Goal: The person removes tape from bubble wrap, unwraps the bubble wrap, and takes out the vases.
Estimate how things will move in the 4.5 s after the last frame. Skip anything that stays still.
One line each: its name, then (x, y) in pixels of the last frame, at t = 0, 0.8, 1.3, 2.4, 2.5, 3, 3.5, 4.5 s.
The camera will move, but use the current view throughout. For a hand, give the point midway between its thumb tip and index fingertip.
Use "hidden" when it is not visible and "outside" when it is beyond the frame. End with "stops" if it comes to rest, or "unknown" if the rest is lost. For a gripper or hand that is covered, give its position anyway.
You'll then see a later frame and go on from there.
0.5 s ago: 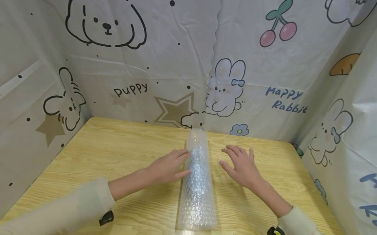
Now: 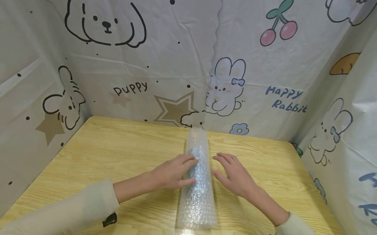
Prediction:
right hand: (209, 162) (199, 172) (199, 175) (201, 176) (201, 176) (202, 177) (200, 184) (201, 185)

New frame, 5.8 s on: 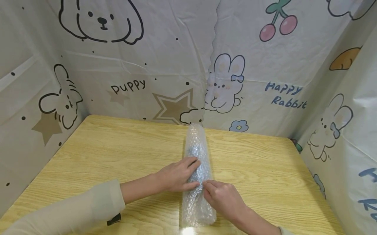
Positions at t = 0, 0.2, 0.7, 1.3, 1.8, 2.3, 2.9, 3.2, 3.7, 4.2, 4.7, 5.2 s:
right hand: (200, 184) (201, 184) (203, 184) (206, 182) (206, 181) (200, 181) (200, 169) (199, 163) (198, 156) (198, 152) stops

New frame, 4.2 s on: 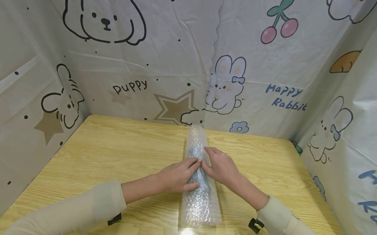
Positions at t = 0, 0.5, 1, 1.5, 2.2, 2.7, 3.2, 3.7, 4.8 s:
right hand: (199, 153) (199, 153) (200, 151) (199, 152) (197, 152) (200, 150) (206, 149) (212, 152) (222, 160)

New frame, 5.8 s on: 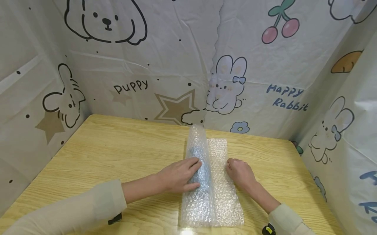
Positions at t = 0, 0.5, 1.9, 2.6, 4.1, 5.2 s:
clear bubble wrap sheet: (207, 178) (207, 178) (206, 178) (205, 178) (200, 178) (198, 178)
light blue ceramic vase: (199, 171) (199, 171) (198, 171) (195, 170) (189, 171) (185, 170)
left hand: (197, 171) (197, 171) (195, 171) (194, 171) (182, 172) (174, 172)
right hand: (225, 165) (223, 159) (198, 167) (196, 169) (183, 168) (175, 167)

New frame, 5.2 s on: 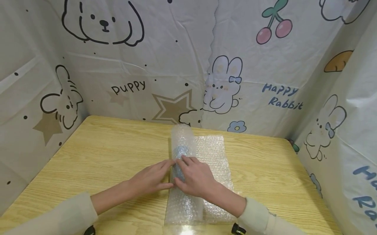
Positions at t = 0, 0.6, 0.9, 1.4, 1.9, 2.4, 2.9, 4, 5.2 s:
left hand: (172, 171) (174, 171) (174, 171) (178, 171) (180, 171) (182, 168) (191, 164) (204, 169) (199, 169)
right hand: (173, 166) (185, 159) (198, 159) (201, 172) stops

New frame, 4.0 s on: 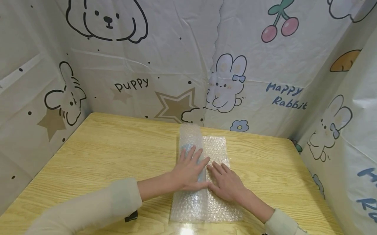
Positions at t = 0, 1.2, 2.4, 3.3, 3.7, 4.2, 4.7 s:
clear bubble wrap sheet: (201, 176) (202, 177) (200, 176) (197, 176) (195, 176) (192, 176) (189, 176)
left hand: (206, 168) (201, 167) (189, 151) (169, 145) (163, 144) (156, 146) (148, 150)

